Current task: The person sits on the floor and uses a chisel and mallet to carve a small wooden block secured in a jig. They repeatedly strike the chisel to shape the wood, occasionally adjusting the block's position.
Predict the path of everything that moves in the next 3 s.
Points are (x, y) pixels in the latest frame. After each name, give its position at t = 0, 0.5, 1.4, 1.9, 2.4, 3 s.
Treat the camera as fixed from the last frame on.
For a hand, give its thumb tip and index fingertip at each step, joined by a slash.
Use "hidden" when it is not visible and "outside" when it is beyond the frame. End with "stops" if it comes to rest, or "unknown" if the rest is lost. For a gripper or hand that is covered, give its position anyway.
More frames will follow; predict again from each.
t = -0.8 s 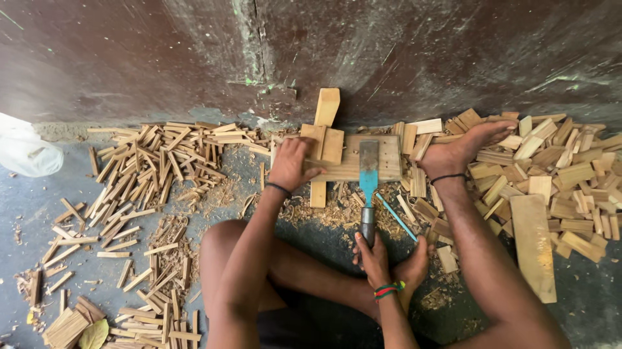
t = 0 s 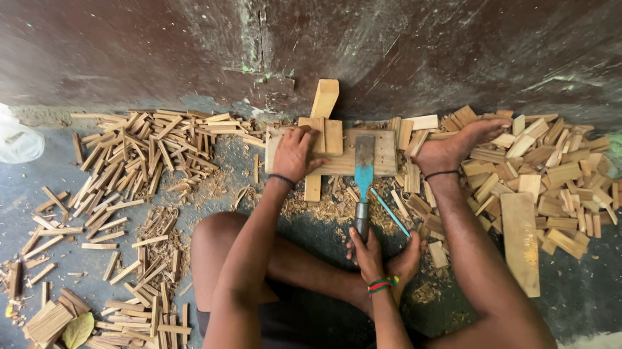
left hand: (324, 164)/(317, 134) (324, 161)/(314, 135) (321, 157)/(323, 142) (172, 255)/(153, 252) (137, 222)/(122, 220) (152, 147)/(152, 146)
right hand: (353, 231)/(354, 235) (354, 230)/(355, 233) (353, 230)/(354, 233) (353, 226)/(355, 228) (348, 220)/(351, 224) (353, 224)/(359, 224)

